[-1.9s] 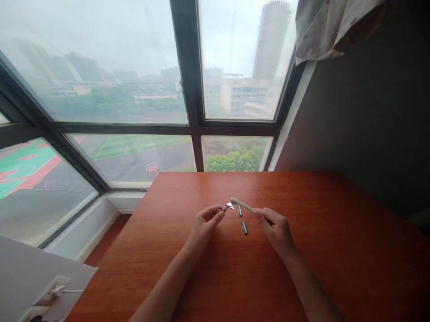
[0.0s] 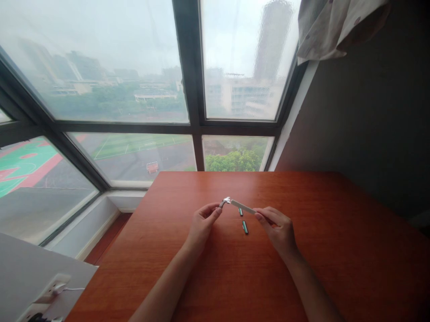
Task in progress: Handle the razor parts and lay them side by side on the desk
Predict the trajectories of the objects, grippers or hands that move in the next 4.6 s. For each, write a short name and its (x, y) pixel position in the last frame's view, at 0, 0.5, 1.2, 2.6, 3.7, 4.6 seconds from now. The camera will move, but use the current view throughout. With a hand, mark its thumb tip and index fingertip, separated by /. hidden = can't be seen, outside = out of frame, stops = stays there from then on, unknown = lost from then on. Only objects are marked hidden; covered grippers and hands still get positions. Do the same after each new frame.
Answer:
right hand: (257, 215)/(253, 214) (259, 214)/(254, 213) (257, 213)/(253, 223) (260, 211)/(256, 223) (259, 212)/(255, 222) (258, 214)/(254, 214)

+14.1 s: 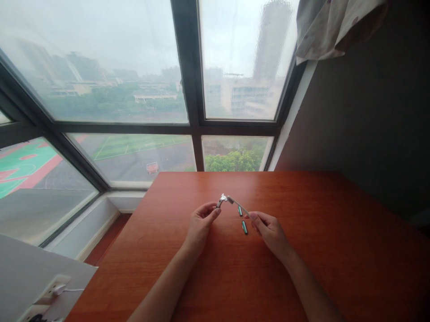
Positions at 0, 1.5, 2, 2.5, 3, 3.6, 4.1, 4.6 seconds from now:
silver razor handle: (219, 206) (220, 214) stops
white toothbrush: (247, 212) (250, 209) (258, 205) (275, 212) stops
right hand: (253, 214)/(244, 219) (255, 213)/(250, 216) (263, 208)/(257, 211) (276, 215)/(277, 213) (276, 215)/(279, 219) (274, 216)/(277, 219) stops

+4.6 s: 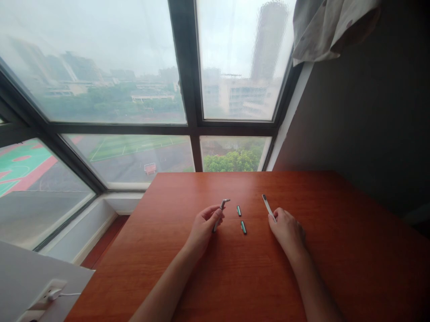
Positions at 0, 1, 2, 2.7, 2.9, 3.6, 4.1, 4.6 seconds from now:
silver razor handle: (219, 215) (223, 212) (223, 212) (223, 212) (224, 212) (230, 218) (234, 222) (233, 222)
black and green razor cartridge: (243, 228) (243, 228) (242, 228) (243, 229) (244, 228) (246, 216) (244, 218) (243, 220)
left hand: (222, 211)/(223, 209) (225, 214)/(227, 211) (223, 211)/(227, 215) (224, 211)/(228, 216) (224, 211)/(228, 216) (230, 218)/(235, 223) (234, 222)/(238, 228) (234, 223)/(238, 228)
right hand: (271, 216)/(274, 220) (248, 236)/(240, 222) (245, 236)/(241, 225) (245, 236)/(240, 225) (245, 235)/(241, 226) (247, 221)/(244, 210) (245, 225)/(241, 212) (244, 228)/(241, 214)

